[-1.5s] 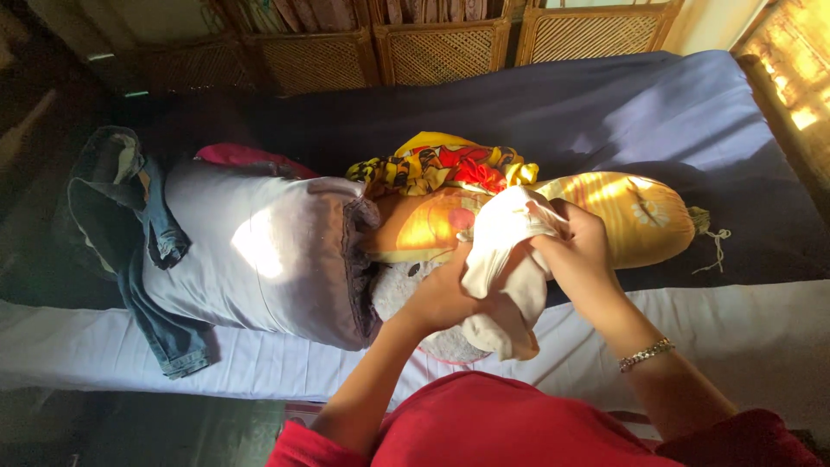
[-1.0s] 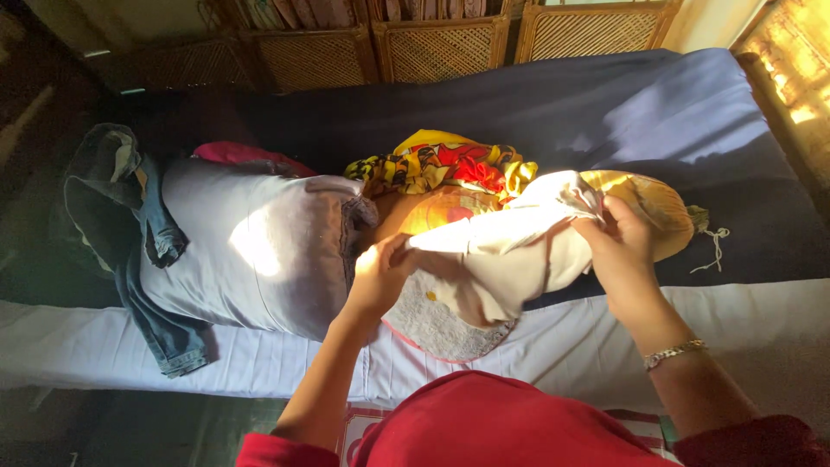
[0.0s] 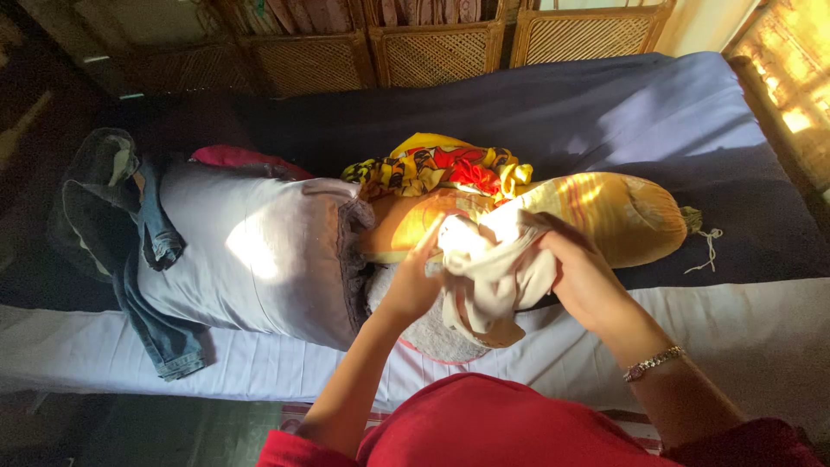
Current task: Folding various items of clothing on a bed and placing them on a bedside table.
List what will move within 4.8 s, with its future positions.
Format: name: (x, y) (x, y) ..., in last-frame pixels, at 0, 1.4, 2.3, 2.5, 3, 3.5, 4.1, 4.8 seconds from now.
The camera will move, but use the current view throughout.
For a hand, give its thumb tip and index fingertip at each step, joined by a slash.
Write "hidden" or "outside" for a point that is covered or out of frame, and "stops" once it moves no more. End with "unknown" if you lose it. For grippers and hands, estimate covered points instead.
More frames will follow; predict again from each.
cream cloth garment: (497, 270) (471, 266) (488, 276) (502, 280) (518, 281) (498, 293) (488, 320) (503, 311)
left hand: (448, 276)/(443, 218) (367, 263)/(371, 242) (445, 270)/(454, 253) (454, 279)/(463, 267) (453, 290)/(460, 274) (465, 284)/(471, 262) (484, 291)/(488, 245) (480, 285)/(474, 261)
right hand: (540, 233)/(518, 220) (639, 220)/(627, 208) (533, 200)/(505, 198) (548, 203)/(521, 201) (593, 205)/(570, 198) (544, 237)/(541, 225) (505, 276)/(498, 254) (513, 264)/(509, 251)

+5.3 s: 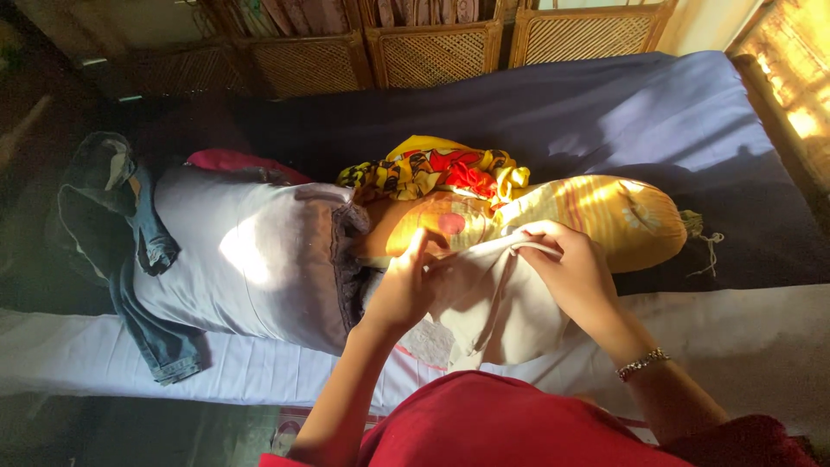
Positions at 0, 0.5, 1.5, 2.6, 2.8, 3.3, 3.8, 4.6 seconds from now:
cream cloth garment: (493, 301) (499, 305) (500, 297) (486, 304) (487, 306) (489, 307) (488, 313) (475, 302)
left hand: (447, 270)/(447, 255) (481, 304)/(477, 260) (449, 276)/(472, 254) (441, 286)/(456, 257) (449, 301)/(467, 274) (467, 284)/(471, 278) (457, 289)/(476, 263) (411, 235)/(409, 212)
right hand: (521, 249)/(521, 238) (501, 261)/(496, 251) (532, 251)/(537, 217) (493, 265)/(509, 275) (493, 264)/(500, 260) (501, 265)/(504, 250) (507, 292)/(503, 251) (492, 320)/(518, 287)

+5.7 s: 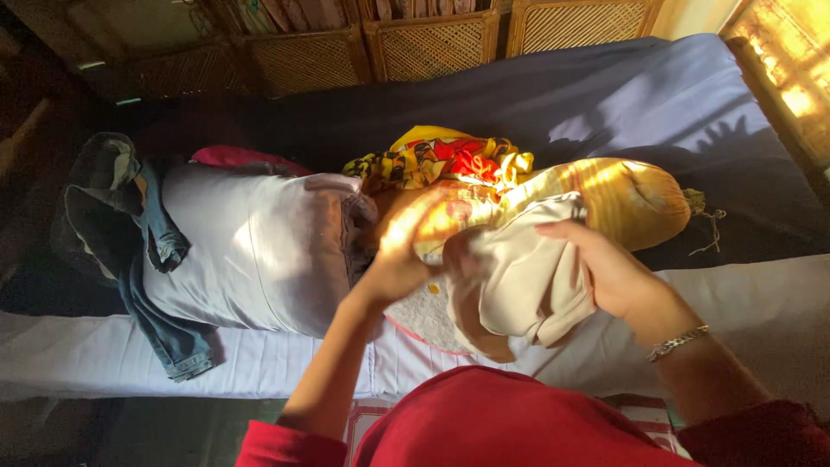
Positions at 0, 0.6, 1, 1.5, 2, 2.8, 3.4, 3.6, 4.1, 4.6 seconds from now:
cream cloth garment: (521, 275) (493, 271) (466, 288) (494, 291) (519, 249) (475, 277) (472, 271) (485, 252) (476, 239) (484, 253)
left hand: (455, 262)/(445, 194) (465, 270)/(446, 238) (473, 252)/(453, 218) (431, 224)/(427, 207) (452, 243)/(426, 235) (493, 278)/(481, 232) (488, 271)/(472, 225) (452, 253)/(413, 196) (436, 238)/(442, 227) (436, 230)/(453, 223)
right hand: (546, 227)/(526, 235) (584, 211)/(580, 199) (482, 305)/(514, 209) (522, 263)/(528, 248) (545, 213)/(545, 223) (493, 305)/(529, 180) (483, 305)/(492, 258) (490, 269)/(508, 242) (510, 221)/(500, 215) (506, 228)/(536, 169)

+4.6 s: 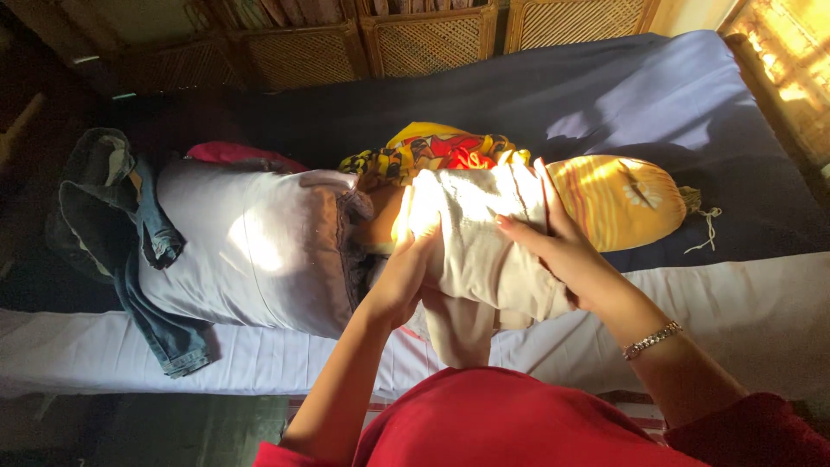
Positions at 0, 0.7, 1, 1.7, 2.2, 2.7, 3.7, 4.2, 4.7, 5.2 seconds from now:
cream cloth garment: (482, 249) (469, 251) (469, 252) (471, 245) (501, 217) (508, 209) (472, 215) (412, 217) (358, 225) (346, 226)
left hand: (434, 225)/(452, 219) (426, 230)/(434, 213) (428, 232)/(436, 214) (423, 224)/(410, 196) (409, 223)/(401, 216) (439, 215)/(436, 213) (411, 212)/(411, 213) (359, 211)/(371, 209) (305, 202)/(324, 192) (302, 208)/(324, 197)
right hand: (504, 224)/(535, 165) (504, 220)/(514, 172) (502, 220)/(514, 172) (505, 214)/(514, 168) (530, 190)/(537, 147) (535, 179)/(540, 135) (498, 189)/(512, 139) (428, 194)/(448, 143) (381, 202)/(399, 153) (366, 207)/(376, 180)

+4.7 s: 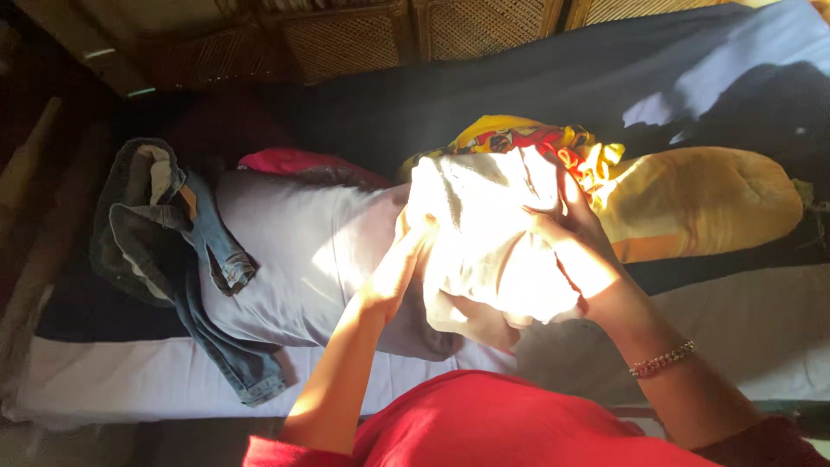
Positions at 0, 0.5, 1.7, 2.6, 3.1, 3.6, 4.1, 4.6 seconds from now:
cream cloth garment: (490, 240) (478, 242) (496, 236) (610, 215) (655, 189) (711, 188) (806, 206) outside
left hand: (430, 217)/(432, 201) (422, 223)/(431, 206) (440, 218)/(443, 195) (555, 204)/(547, 181) (601, 214)/(599, 191) (602, 230)/(536, 220) (709, 190)/(706, 166) (758, 177)/(761, 153)
right hand: (529, 215)/(541, 156) (521, 224)/(515, 189) (548, 224)/(538, 198) (710, 190)/(672, 179) (783, 210)/(705, 202) (826, 188)/(774, 154) outside outside

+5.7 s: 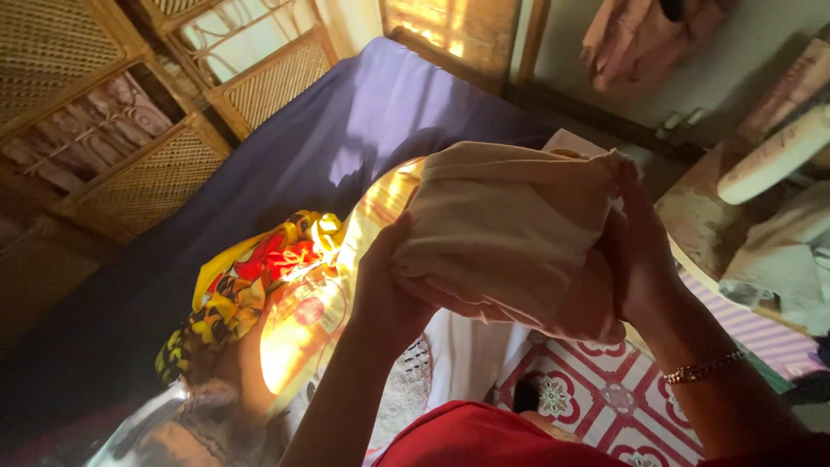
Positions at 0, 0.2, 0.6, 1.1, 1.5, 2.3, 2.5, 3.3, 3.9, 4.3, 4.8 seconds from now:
cream cloth garment: (508, 236) (537, 237) (606, 235) (692, 221) (760, 231) outside (779, 267) (773, 254) (773, 254) hidden hidden
left hand: (400, 218)/(441, 202) (433, 211)/(463, 180) (523, 192)/(548, 168) (624, 167)/(648, 161) (738, 169)/(735, 143) (787, 207)/(780, 189) (805, 216)/(796, 175) (691, 231)/(660, 181) (531, 253)/(485, 218) (427, 286)/(375, 260) (338, 342)/(277, 333)
right hand: (632, 159)/(553, 164) (674, 162)/(593, 159) (760, 167)/(690, 163) outside/(797, 150) outside outside outside (716, 237)/(729, 186) (569, 251)/(562, 203) (469, 286)/(451, 240) (383, 320)/(352, 275)

